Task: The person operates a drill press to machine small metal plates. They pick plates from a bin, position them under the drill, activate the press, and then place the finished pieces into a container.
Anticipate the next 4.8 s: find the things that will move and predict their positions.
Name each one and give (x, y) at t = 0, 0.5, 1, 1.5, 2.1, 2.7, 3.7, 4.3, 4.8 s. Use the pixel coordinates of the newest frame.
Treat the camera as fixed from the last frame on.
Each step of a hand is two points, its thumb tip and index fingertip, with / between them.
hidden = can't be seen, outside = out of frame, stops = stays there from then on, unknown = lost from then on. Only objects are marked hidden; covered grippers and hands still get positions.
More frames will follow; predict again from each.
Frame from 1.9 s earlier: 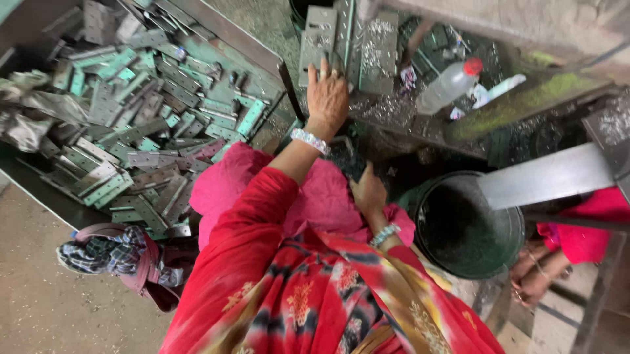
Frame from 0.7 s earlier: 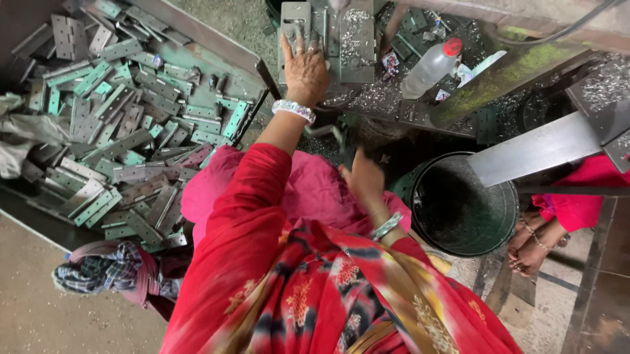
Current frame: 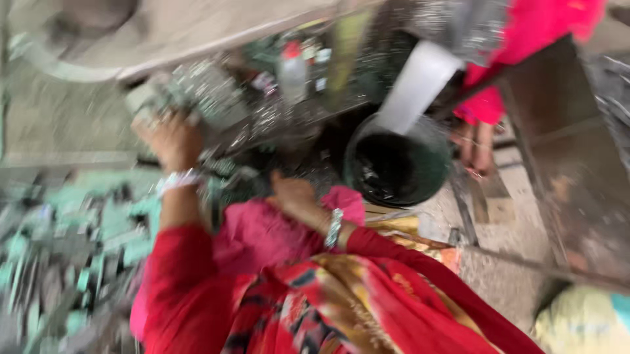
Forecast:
drill press lever handle: (262, 181) (241, 174) (248, 162) (255, 178) (271, 186) (265, 181) (274, 188) (279, 184) (250, 176)
steel hinge plate: hidden (206, 143) (190, 129) (190, 130) (178, 116) (178, 117) (167, 104) stops
left hand: (195, 121)/(182, 112) (192, 144)/(177, 145) (200, 142)/(186, 140) (220, 139)/(193, 127) (203, 129)/(189, 120) (206, 135)/(190, 124) (197, 116)/(181, 103) (205, 119)/(187, 104) (138, 223)/(133, 216)
right hand: (270, 199)/(280, 182) (258, 185)/(261, 174) (265, 180)/(267, 170) (261, 197)/(264, 170) (272, 198)/(281, 168) (270, 199)/(279, 173) (272, 200)/(280, 172) (278, 197)/(286, 168) (249, 178)/(248, 159)

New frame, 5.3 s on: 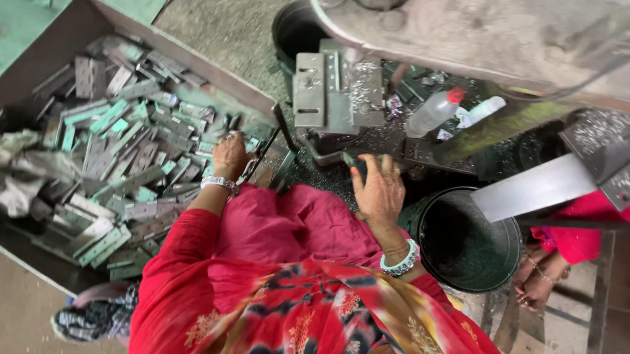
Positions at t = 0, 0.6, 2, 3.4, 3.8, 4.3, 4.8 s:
drill press lever handle: (358, 164) (356, 166) (352, 179) (352, 179) (354, 180) (354, 177) (354, 173)
steel hinge plate: hidden (228, 139) (352, 149) (335, 124) (332, 113) (334, 91) (333, 84)
left hand: (256, 155)/(240, 136) (243, 144)/(231, 136) (350, 160)/(342, 149) (342, 141)/(329, 123) (331, 130)/(327, 113) (339, 115)/(329, 99) (337, 116)/(329, 103)
right hand: (352, 170)/(363, 156) (351, 170)/(360, 159) (357, 168)/(355, 153) (356, 172)/(363, 161) (348, 197)/(364, 172) (349, 199)/(369, 179) (349, 194)/(368, 173)

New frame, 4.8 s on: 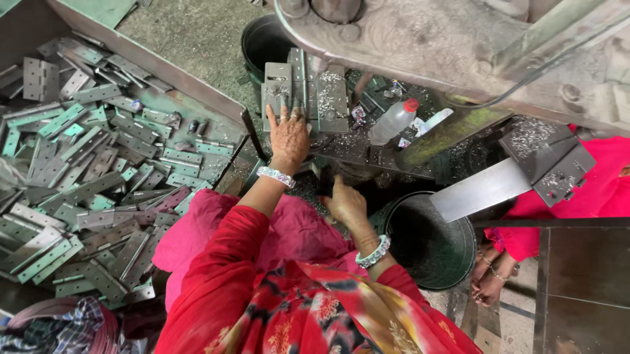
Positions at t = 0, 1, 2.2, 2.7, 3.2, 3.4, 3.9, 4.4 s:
drill press lever handle: (326, 181) (324, 198) (322, 186) (323, 186) (323, 205) (322, 205) (326, 196) (325, 194)
steel hinge plate: hidden hidden (308, 132) (300, 125) (300, 109) (300, 113) (306, 109) (304, 92)
left hand: (308, 125)/(300, 113) (306, 120)/(297, 104) (298, 140)/(297, 127) (308, 142)/(297, 131) (305, 136)/(297, 119) (305, 138)/(297, 121) (304, 131)/(300, 114) (309, 129)/(301, 110)
right hand: (321, 202)/(339, 182) (319, 209)/(337, 193) (320, 199)/(334, 185) (320, 203)/(333, 187) (315, 213)/(334, 194) (315, 211)/(335, 192) (321, 212)/(339, 195) (324, 214)/(340, 197)

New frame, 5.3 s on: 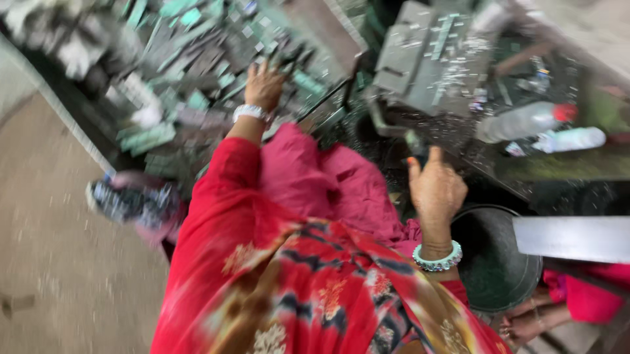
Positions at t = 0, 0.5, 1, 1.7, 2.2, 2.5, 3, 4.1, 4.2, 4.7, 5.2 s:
drill press lever handle: (420, 151) (423, 142) (425, 142) (419, 147) (414, 152) (417, 148) (402, 178) (402, 171) (408, 160) (404, 167) (411, 154)
steel hinge plate: hidden hidden hidden (299, 53) (426, 84) (428, 83) (429, 75) (433, 60) (438, 53) (441, 42) hidden
left hand: (274, 84)/(282, 74) (273, 70)/(283, 58) (277, 76)/(289, 58) (298, 59)/(300, 47) (422, 84)/(427, 65) (418, 112)/(413, 91) (420, 101)/(420, 81) (418, 89)/(426, 64) (418, 85)/(428, 61) (424, 77)/(429, 51) (413, 107)/(414, 83)
right hand: (409, 159)/(433, 151) (413, 153)/(436, 150) (415, 154)/(438, 148) (410, 156)/(432, 153) (407, 160)/(430, 153) (406, 161)/(431, 153) (390, 186)/(419, 174) (391, 179)/(417, 171) (394, 180)/(414, 175) (393, 180)/(418, 171) (402, 168)/(424, 160)

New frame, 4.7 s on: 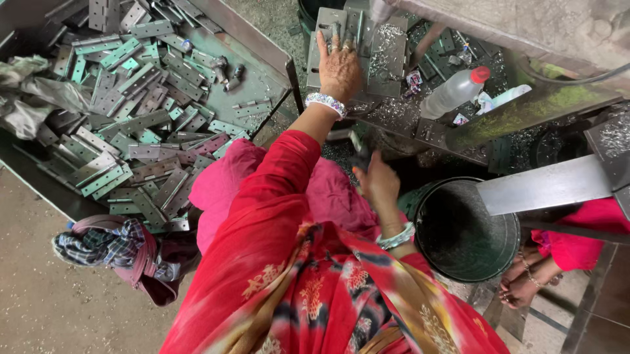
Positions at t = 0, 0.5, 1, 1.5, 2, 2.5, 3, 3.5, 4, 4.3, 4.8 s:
drill press lever handle: (362, 157) (361, 143) (360, 145) (360, 147) (359, 144) (359, 147) (364, 142) (362, 153) (360, 165) (364, 150) (362, 143)
steel hinge plate: hidden (355, 93) (370, 68) (373, 93) (347, 71) (353, 63) (359, 48) (358, 44) (362, 30) (363, 37) (363, 37)
left hand: (354, 68)/(352, 43) (349, 98)/(344, 76) (364, 76)/(364, 59) (351, 102)/(359, 79) (352, 102)/(360, 76) (361, 81)/(348, 58) (351, 78)/(350, 60) (356, 79)/(353, 51) (356, 70)/(354, 44) (301, 62)/(296, 49) (251, 104)/(246, 92)
right hand: (355, 173)/(377, 158) (357, 159)/(375, 146) (356, 159)/(375, 142) (357, 161)/(373, 148) (356, 161)/(372, 147) (356, 165)/(373, 151) (357, 163)/(376, 143) (358, 168)/(377, 148) (353, 171)/(374, 151) (358, 174)/(375, 155) (361, 163)/(377, 138)

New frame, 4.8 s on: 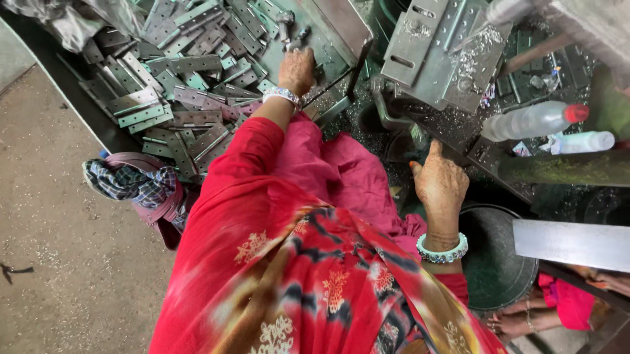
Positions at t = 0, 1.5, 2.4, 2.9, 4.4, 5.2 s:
drill press lever handle: (421, 143) (424, 140) (433, 154) (433, 154) hidden (420, 151)
steel hinge plate: hidden hidden (446, 127) (443, 129) (442, 131) (442, 63)
left hand: (310, 70)/(309, 56) (274, 55)/(271, 58) (443, 131)/(436, 119) (439, 134)/(430, 120) (436, 125)/(436, 122) (425, 85)/(422, 77)
right hand: (413, 162)/(438, 142) (415, 154)/(437, 137) (448, 149)/(445, 131) (443, 147)/(437, 133) (450, 149)/(454, 140) (401, 166)/(433, 147)

